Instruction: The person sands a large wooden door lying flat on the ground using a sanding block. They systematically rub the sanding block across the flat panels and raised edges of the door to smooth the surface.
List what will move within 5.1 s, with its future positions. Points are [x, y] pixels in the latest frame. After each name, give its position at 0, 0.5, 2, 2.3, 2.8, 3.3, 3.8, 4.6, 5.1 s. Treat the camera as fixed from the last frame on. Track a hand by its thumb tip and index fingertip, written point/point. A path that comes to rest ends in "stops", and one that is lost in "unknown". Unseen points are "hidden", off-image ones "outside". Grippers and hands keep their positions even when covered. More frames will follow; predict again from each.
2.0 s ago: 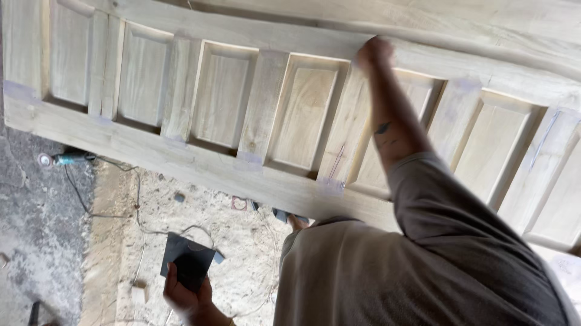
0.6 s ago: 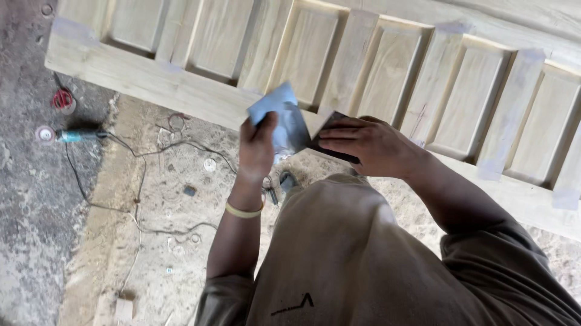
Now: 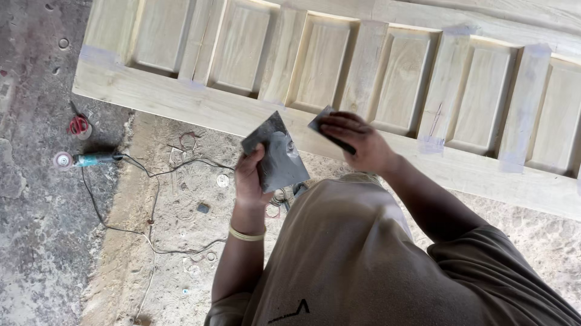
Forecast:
large dark square metal scraper plate: [276, 154] [227, 157] [215, 229] [220, 220] [213, 194] [265, 118] [302, 113] [266, 109] [247, 137]
small metal putty scraper: [330, 129] [350, 115] [361, 44] [355, 37] [365, 49] [305, 100] [347, 115] [412, 90] [397, 71]
left hand: [260, 146]/[272, 134] [213, 154]/[210, 145] [199, 227]/[205, 219] [202, 222]/[209, 212] [197, 189]/[202, 179] [251, 108]/[262, 103] [292, 99]/[305, 98] [254, 94]/[260, 88] [230, 124]/[241, 113]
right hand: [336, 137]/[318, 125] [356, 125]/[339, 110] [367, 58]/[362, 48] [364, 53]/[360, 50] [364, 52]/[359, 41] [319, 112]/[297, 87] [347, 129]/[339, 108] [411, 94]/[409, 82] [403, 78]/[397, 64]

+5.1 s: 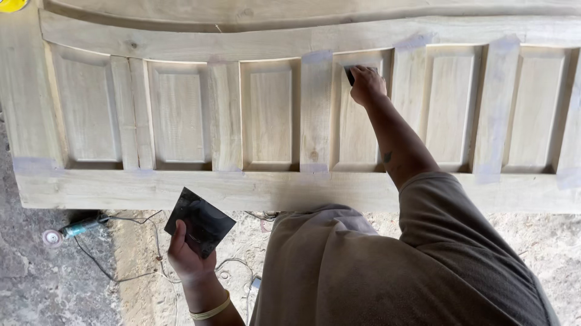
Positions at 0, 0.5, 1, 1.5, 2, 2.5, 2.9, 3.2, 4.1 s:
large dark square metal scraper plate: [200, 223] [198, 213] [196, 218] [200, 222] [207, 213] [219, 211] [216, 221] [215, 219] [227, 224]
small metal putty scraper: [354, 75] [352, 105] [350, 77] [355, 86] [362, 88] [365, 108] [365, 75] [363, 84] [357, 92]
left hand: [177, 218]/[187, 198] [177, 210]/[187, 193] [174, 218]/[184, 199] [180, 215]/[186, 193] [186, 209]/[195, 191] [200, 200]/[211, 184] [195, 218]/[203, 200] [194, 218]/[203, 201] [207, 216]/[214, 199]
right hand: [361, 83]/[352, 67] [366, 113]/[349, 102] [360, 91]/[349, 77] [369, 92]/[354, 81] [372, 100]/[360, 83] [378, 111]/[363, 100] [373, 88]/[362, 70] [377, 92]/[364, 82] [364, 96]/[356, 92]

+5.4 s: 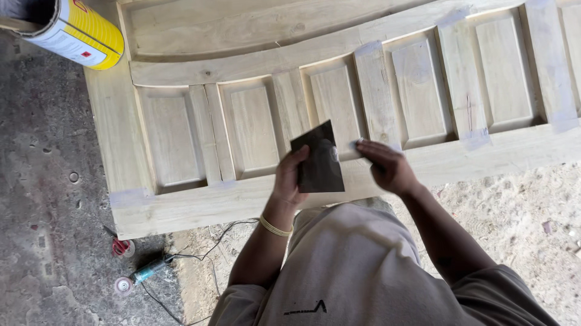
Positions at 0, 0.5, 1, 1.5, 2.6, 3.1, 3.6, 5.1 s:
large dark square metal scraper plate: [319, 159] [318, 157] [295, 140] [241, 232] [197, 235] [194, 243] [199, 232] [329, 196]
small metal putty scraper: [369, 154] [348, 130] [342, 131] [311, 65] [314, 64] [305, 64] [305, 51] [323, 146]
left hand: [305, 147]/[319, 143] [307, 143]/[318, 139] [283, 130]/[288, 126] [224, 234]/[227, 227] [178, 232]/[185, 225] [175, 245]/[183, 240] [181, 236]/[187, 232] [308, 189]/[314, 175]
right hand: [377, 161]/[358, 149] [340, 110]/[343, 94] [329, 126]/[331, 103] [314, 69]/[311, 58] [327, 66]/[316, 61] [314, 74]/[301, 70] [314, 64]/[305, 58] [307, 140]/[303, 130]

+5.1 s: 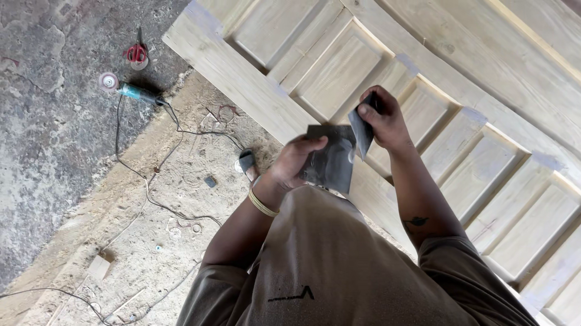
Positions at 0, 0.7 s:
large dark square metal scraper plate: [330, 158] [193, 66]
small metal putty scraper: [363, 127] [296, 76]
left hand: [324, 137]/[338, 134] [178, 52]/[192, 47]
right hand: [361, 109]/[364, 102] [296, 63]/[305, 60]

